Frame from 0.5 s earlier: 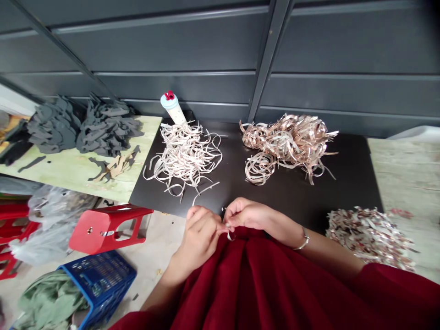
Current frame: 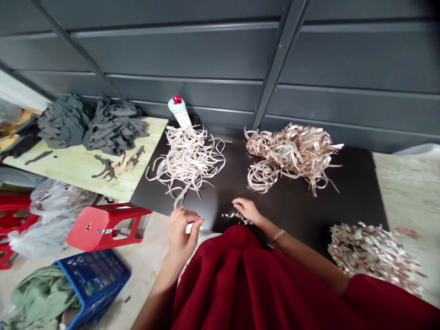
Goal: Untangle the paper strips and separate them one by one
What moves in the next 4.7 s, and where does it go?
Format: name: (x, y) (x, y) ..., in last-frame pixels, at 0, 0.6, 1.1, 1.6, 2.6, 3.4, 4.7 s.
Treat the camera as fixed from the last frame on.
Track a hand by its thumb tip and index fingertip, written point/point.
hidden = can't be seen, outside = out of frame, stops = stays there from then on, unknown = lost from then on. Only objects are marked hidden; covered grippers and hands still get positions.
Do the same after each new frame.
beige paper strip: (183, 209) (174, 191) (177, 186) hidden hidden hidden hidden
beige and rose-gold paper strip: hidden hidden hidden (256, 181) (232, 191) (221, 224) (236, 242)
left hand: (201, 218)/(201, 223) (182, 194)/(184, 195) (184, 188)/(185, 185) (214, 198)/(215, 195) (240, 206)/(239, 212) (248, 211)/(247, 219) (246, 217)/(251, 223)
right hand: (236, 204)/(232, 204) (228, 217)/(222, 207) (265, 190)/(262, 183) (254, 186)/(256, 193) (245, 210)/(239, 213) (254, 212)/(248, 209) (253, 213)/(250, 222)

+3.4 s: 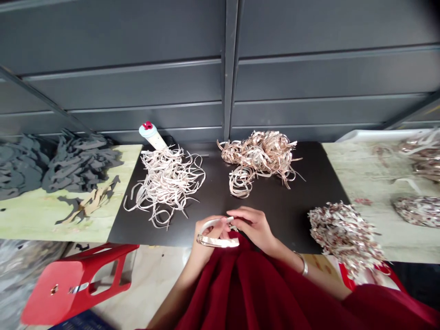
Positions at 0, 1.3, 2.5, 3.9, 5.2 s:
beige and rose-gold paper strip: (204, 238) (222, 253) (223, 244) (208, 247) (216, 207)
left hand: (226, 218)/(229, 226) (227, 225)/(234, 230) (227, 224)/(230, 234) (225, 227)/(222, 237) (227, 228)/(226, 238)
right hand: (232, 218)/(226, 216) (232, 220)/(232, 229) (232, 223)/(235, 230) (229, 223)/(228, 224) (232, 224)/(233, 225)

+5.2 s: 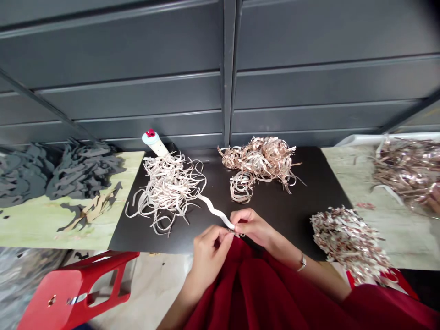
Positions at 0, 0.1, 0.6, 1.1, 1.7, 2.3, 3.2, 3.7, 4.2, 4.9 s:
beige and rose-gold paper strip: (217, 213) (220, 206) (223, 218) (227, 210) (223, 215) (222, 223) (221, 226) (220, 227) (222, 221) (226, 226)
left hand: (228, 233)/(228, 244) (231, 234)/(226, 245) (235, 241)/(231, 256) (229, 238)/(229, 249) (233, 234)/(232, 239) (238, 238)/(227, 237) (230, 239)/(223, 229) (227, 234)/(221, 228) (230, 226)/(227, 227) (232, 238)/(231, 237)
right hand: (234, 230)/(235, 230) (230, 235)/(232, 235) (232, 246)/(233, 247) (231, 243)/(234, 241) (229, 230)/(231, 234) (233, 228)/(226, 228) (240, 227)/(223, 221) (239, 230)/(224, 221) (259, 201)/(248, 202) (233, 227)/(231, 230)

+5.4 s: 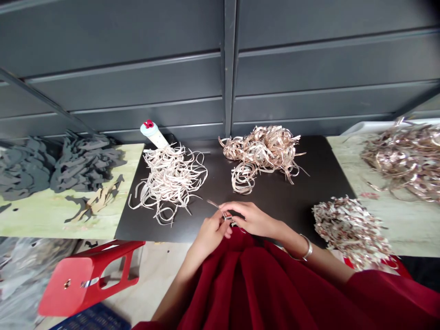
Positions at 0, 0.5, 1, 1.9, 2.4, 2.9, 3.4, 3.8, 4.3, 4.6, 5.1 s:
beige and rose-gold paper strip: (224, 214) (221, 215) (226, 213) (221, 214) (219, 219) (184, 208) (173, 206) (174, 206) hidden hidden hidden
beige and rose-gold paper strip: hidden hidden hidden hidden hidden hidden hidden hidden (237, 194) (223, 195) (211, 215)
left hand: (230, 221)/(232, 222) (224, 218)/(228, 223) (228, 219)/(232, 227) (222, 215)/(228, 211) (217, 220)/(227, 222) (195, 210)/(198, 209) (182, 208)/(185, 209) (186, 206)/(188, 204) (219, 209)/(220, 204) (228, 206)/(229, 209) (226, 208)/(227, 208)
right hand: (232, 215)/(219, 213) (240, 212)/(230, 204) (226, 216)/(228, 218) (240, 213)/(229, 206) (248, 210)/(245, 202) (231, 218)/(231, 221) unknown

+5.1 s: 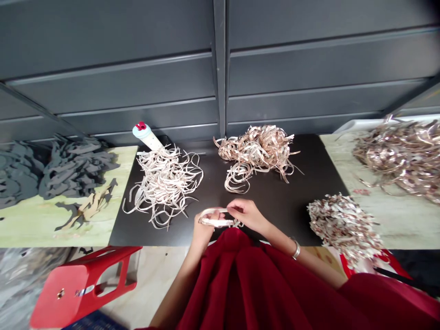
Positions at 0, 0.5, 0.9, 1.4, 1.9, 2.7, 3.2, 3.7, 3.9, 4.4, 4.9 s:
beige and rose-gold paper strip: (206, 219) (207, 241) (218, 248) (218, 249) (219, 240) (218, 252) (219, 199) (217, 213) (218, 214) (219, 201) (225, 205)
left hand: (221, 212)/(222, 211) (221, 215)/(226, 225) (225, 220)/(228, 231) (225, 221)/(231, 228) (224, 218)/(227, 230) (224, 222)/(227, 232) (228, 218)/(227, 232) (232, 230)/(224, 242) (230, 230)/(230, 242) (223, 227)/(227, 232) (229, 229)/(229, 230)
right hand: (229, 209)/(227, 214) (227, 214)/(223, 218) (228, 217)/(233, 227) (228, 217)/(233, 226) (228, 220)/(232, 226) (227, 219)/(227, 220) (226, 225)/(230, 226) (224, 231)/(227, 234) (228, 231)/(231, 233) (226, 231)/(228, 230) (229, 226)/(233, 233)

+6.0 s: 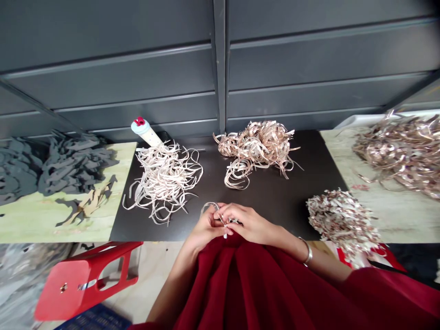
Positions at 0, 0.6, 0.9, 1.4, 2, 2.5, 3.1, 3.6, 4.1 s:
left hand: (233, 231)/(226, 208) (229, 225)/(221, 207) (226, 229)/(222, 208) (220, 225)/(221, 214) (223, 224)/(222, 232) (221, 224)/(220, 236) (226, 228)/(231, 237) (223, 221)/(228, 210) (231, 218)/(230, 204)
right hand: (230, 223)/(222, 224) (233, 218)/(216, 212) (238, 218)/(222, 207) (241, 215)/(232, 203) (252, 202)/(254, 196) (271, 178)/(244, 193) (225, 218)/(231, 219) (225, 213)/(216, 207) (234, 204)/(224, 196)

